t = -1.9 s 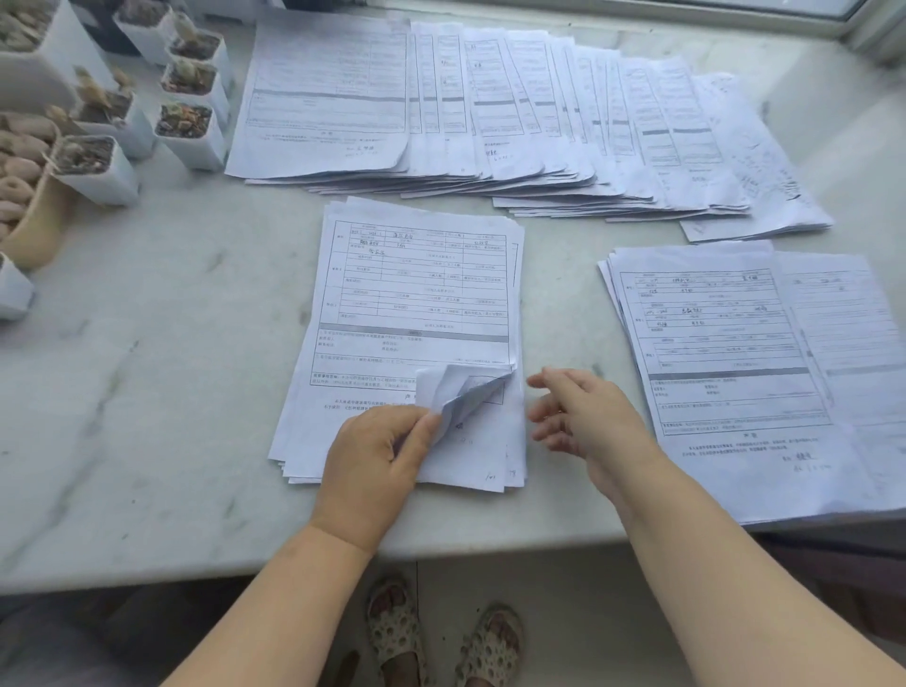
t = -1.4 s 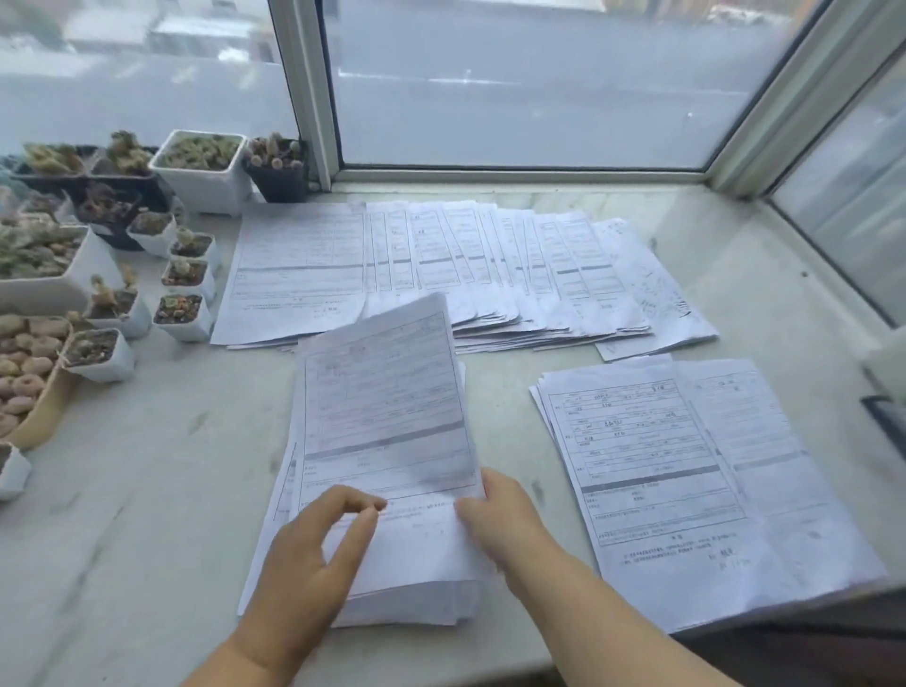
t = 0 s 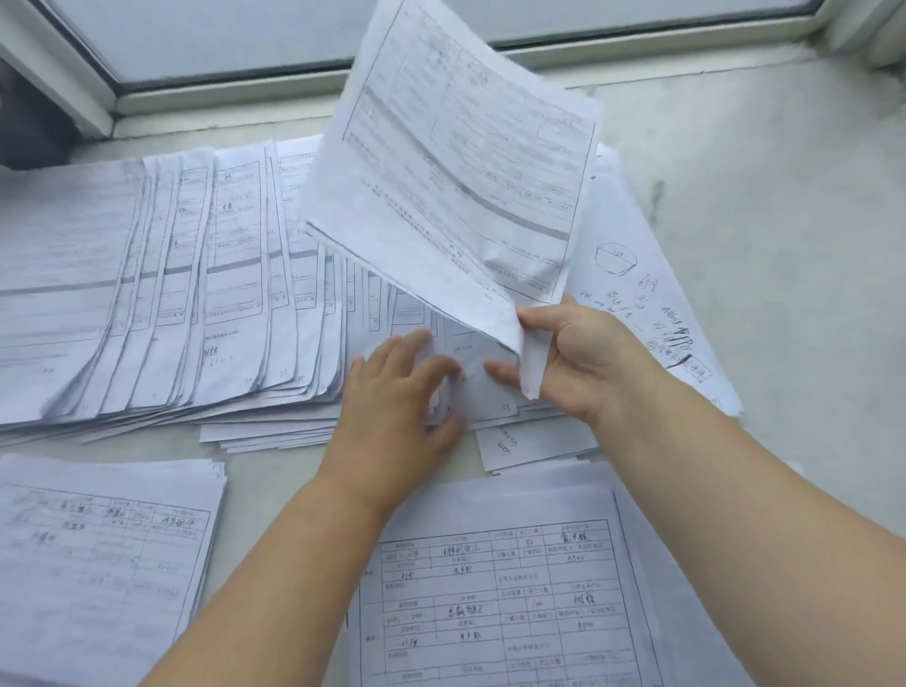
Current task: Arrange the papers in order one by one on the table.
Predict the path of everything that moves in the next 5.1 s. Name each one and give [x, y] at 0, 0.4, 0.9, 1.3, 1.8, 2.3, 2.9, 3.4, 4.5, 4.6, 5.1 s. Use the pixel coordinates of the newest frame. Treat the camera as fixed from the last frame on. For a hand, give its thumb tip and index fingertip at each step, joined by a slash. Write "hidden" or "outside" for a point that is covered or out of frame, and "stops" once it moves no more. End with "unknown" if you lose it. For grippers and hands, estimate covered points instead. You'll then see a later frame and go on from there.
printed form set: [460, 184] [432, 208] [554, 188] [421, 241] [437, 274] [442, 273] [448, 268] [452, 268] hidden hidden hidden
signed printed form: [78, 595] [78, 595] [78, 595] [78, 595] [78, 595] [78, 595] [78, 595] [78, 595] [78, 595] [109, 625] [109, 619]
fanned batch of printed forms: [319, 290] [319, 290] [353, 272] [228, 238] [346, 267] stops
left hand: [461, 413]/[456, 375] [449, 409]/[448, 381] [343, 413]/[361, 347] [192, 347]/[213, 337] [404, 418]/[405, 378] [416, 403]/[409, 383] [457, 399]/[443, 363] [451, 387]/[437, 359] outside outside outside
right hand: [505, 318]/[502, 284] [497, 326]/[490, 286] [562, 314]/[561, 280] [522, 321]/[493, 296] [443, 381]/[463, 361] [457, 394]/[460, 354] [474, 349]/[495, 316] [468, 326]/[500, 326] outside outside outside

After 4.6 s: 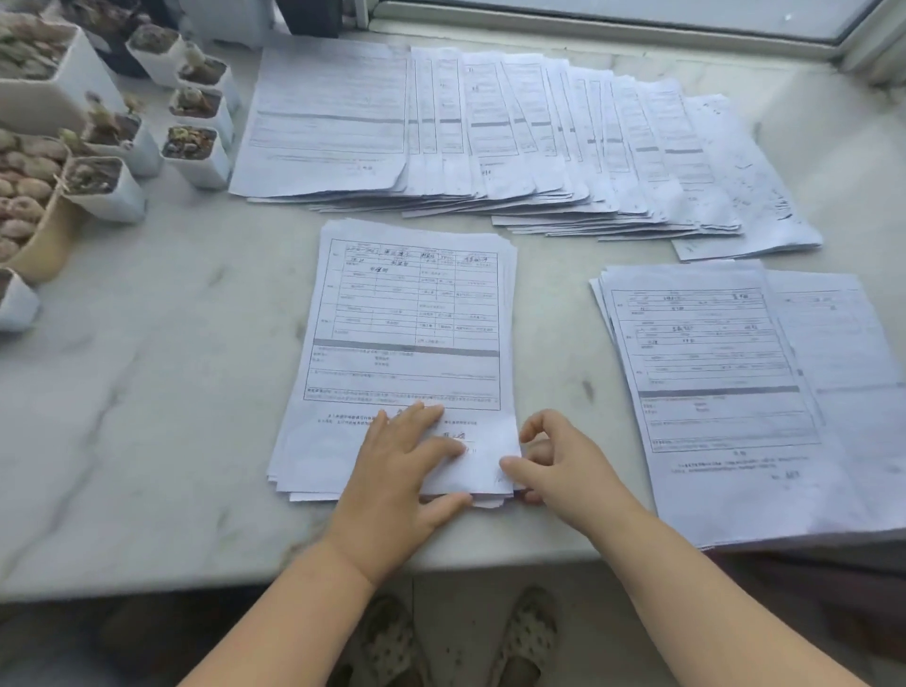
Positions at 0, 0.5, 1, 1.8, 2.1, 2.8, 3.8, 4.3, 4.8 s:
signed printed form: [406, 351] [404, 349] [405, 349] [407, 349] [406, 352] [861, 266] [850, 290] outside outside
stack of printed forms: [715, 394] [715, 394] [715, 394] [715, 394] [715, 394] [715, 394] [711, 385] [690, 394] [601, 367]
left hand: [471, 498]/[464, 455] [473, 477]/[469, 453] [474, 484]/[472, 460] [471, 478]/[457, 426] [446, 461]/[451, 459] [777, 490]/[773, 430] [759, 467]/[807, 409] [779, 498]/[786, 455] [676, 460]/[650, 443]
right hand: [507, 465]/[520, 446] [499, 450]/[513, 425] [494, 443]/[492, 452] [504, 420]/[481, 429] [489, 391]/[485, 441] outside [900, 415]/outside [902, 390]/outside outside

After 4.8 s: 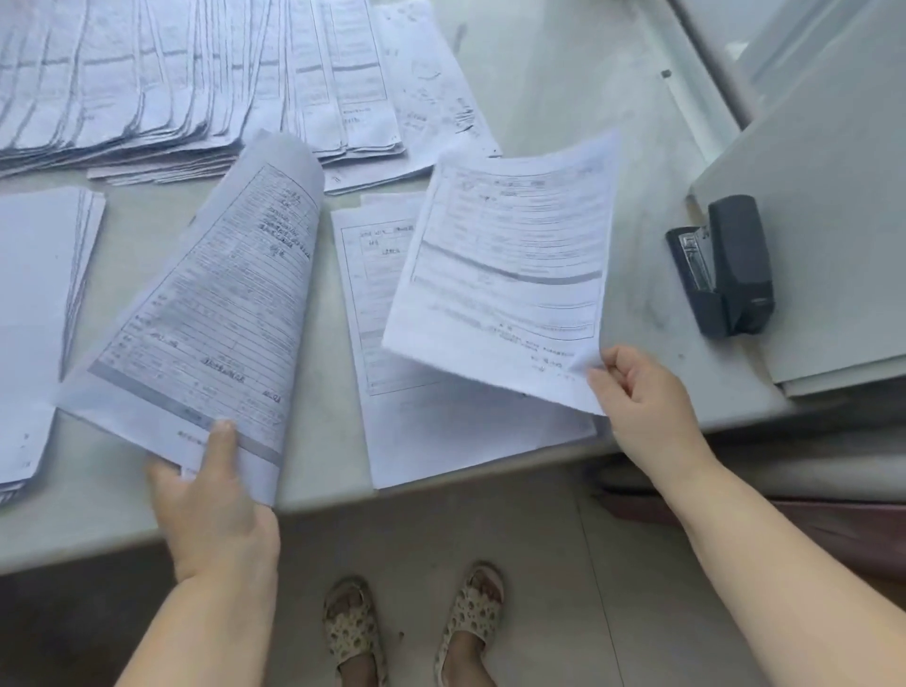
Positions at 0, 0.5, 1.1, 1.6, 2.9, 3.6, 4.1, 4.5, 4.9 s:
signed printed form: [512, 269] [454, 328] [469, 292] stops
stack of printed forms: [219, 326] [301, 327] [333, 338] stops
left hand: [218, 421]/[189, 406] [320, 419]/[282, 379] [361, 458]/[384, 397] [388, 460]/[381, 437] [348, 422]/[349, 455] [361, 427]/[360, 444] [368, 431]/[369, 437] [360, 426]/[364, 447] [360, 425]/[364, 445]
right hand: [588, 369]/[579, 374] [546, 369]/[559, 372] [550, 356]/[576, 352] [462, 402]/[478, 405] [445, 354]/[446, 379] [450, 381]/[462, 389] [432, 356]/[443, 386] [460, 391]/[472, 395] [435, 361]/[484, 375]

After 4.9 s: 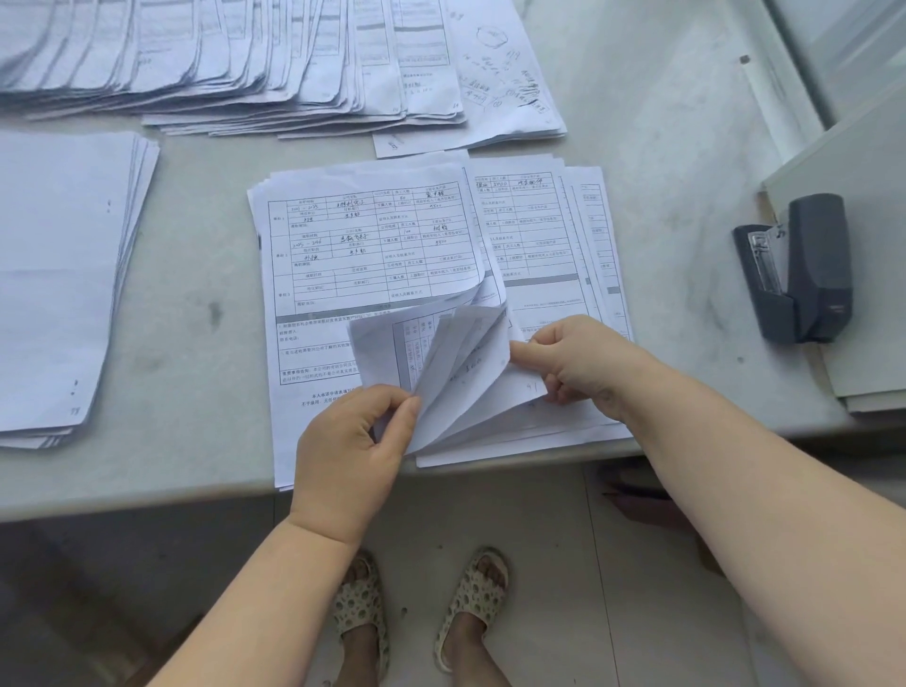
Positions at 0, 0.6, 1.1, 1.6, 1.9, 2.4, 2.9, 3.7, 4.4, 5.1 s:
stack of printed forms: [382, 309] [384, 306] [384, 308] [382, 306] [384, 310] [385, 311] [385, 309] [387, 315] [384, 313] [400, 313]
left hand: [414, 401]/[417, 422] [416, 403]/[418, 421] [414, 407]/[419, 415] [407, 390]/[403, 427] [403, 389]/[399, 432] [400, 395]/[424, 413] [400, 407]/[371, 330] [399, 396]/[400, 423] [463, 473]/[464, 442] [362, 391]/[295, 328]
right hand: [490, 342]/[542, 361] [503, 302]/[499, 353] [514, 366]/[516, 364] [508, 290]/[509, 350] [502, 303]/[511, 359] [515, 360]/[529, 363] [502, 372]/[535, 368] [498, 391]/[521, 392] [512, 307]/[520, 367] [644, 312]/[620, 301]

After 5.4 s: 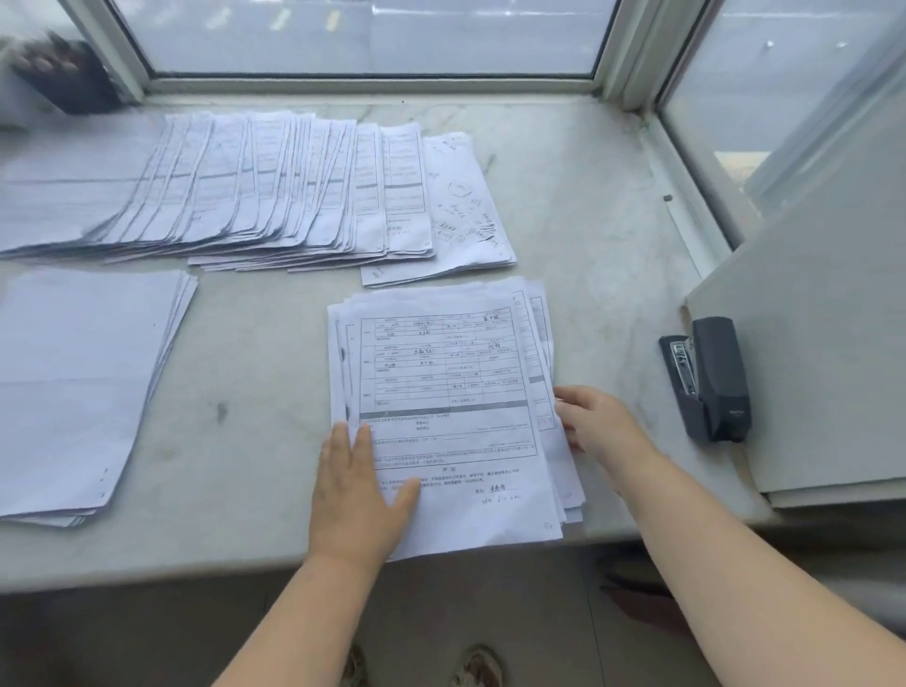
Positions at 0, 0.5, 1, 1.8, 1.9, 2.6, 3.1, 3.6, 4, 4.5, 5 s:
creased blank paper set: [68, 382] [68, 382] [80, 384] [52, 384] [51, 383] [34, 386] [20, 389] [22, 387] [94, 288] [321, 174] [500, 85]
left hand: [409, 463]/[351, 410] [117, 502]/[121, 458] [60, 522]/[61, 496] [17, 494]/[33, 488] [14, 486]/[31, 490] [22, 472]/outside outside outside outside [214, 288]/[235, 261] [404, 255]/[396, 219]
right hand: [548, 406]/[540, 393] [287, 466]/[274, 466] [113, 468]/[101, 477] [75, 463]/[78, 484] [78, 458]/[76, 483] [91, 463]/[77, 480] [98, 462]/[83, 476] [92, 400]/[104, 429] [156, 366]/[137, 352] unknown

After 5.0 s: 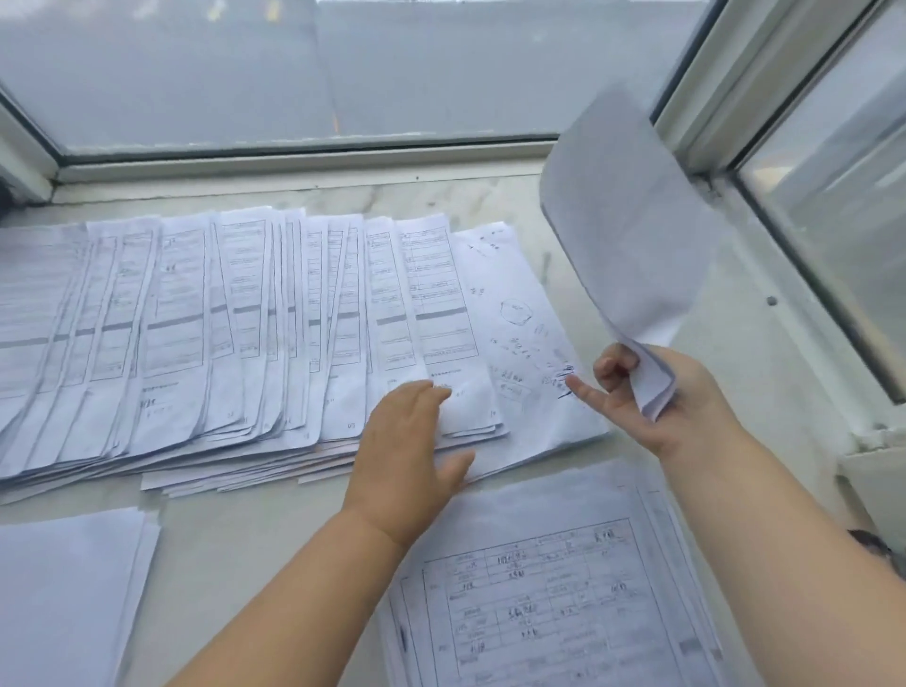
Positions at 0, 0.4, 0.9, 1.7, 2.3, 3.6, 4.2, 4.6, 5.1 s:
creased blank paper set: [630, 234] [503, 259] [449, 253] [468, 265] [468, 298] [500, 335] stops
smooth blank paper sheet: [59, 609] [59, 609] [59, 609] [59, 609] [59, 609] [59, 609] [99, 619] [102, 622] [115, 614]
fanned batch of printed forms: [290, 333] [310, 324] [305, 322] [303, 325] [278, 303] [277, 329] stops
left hand: [471, 451]/[451, 389] [446, 414]/[439, 407] [457, 404]/[432, 414] [471, 425]/[435, 369] [284, 407]/[301, 405] outside outside outside outside
right hand: [612, 346]/[626, 343] [529, 350]/[533, 343] [487, 343]/[485, 340] [501, 347]/[496, 338] [538, 348]/[523, 337] outside outside outside outside

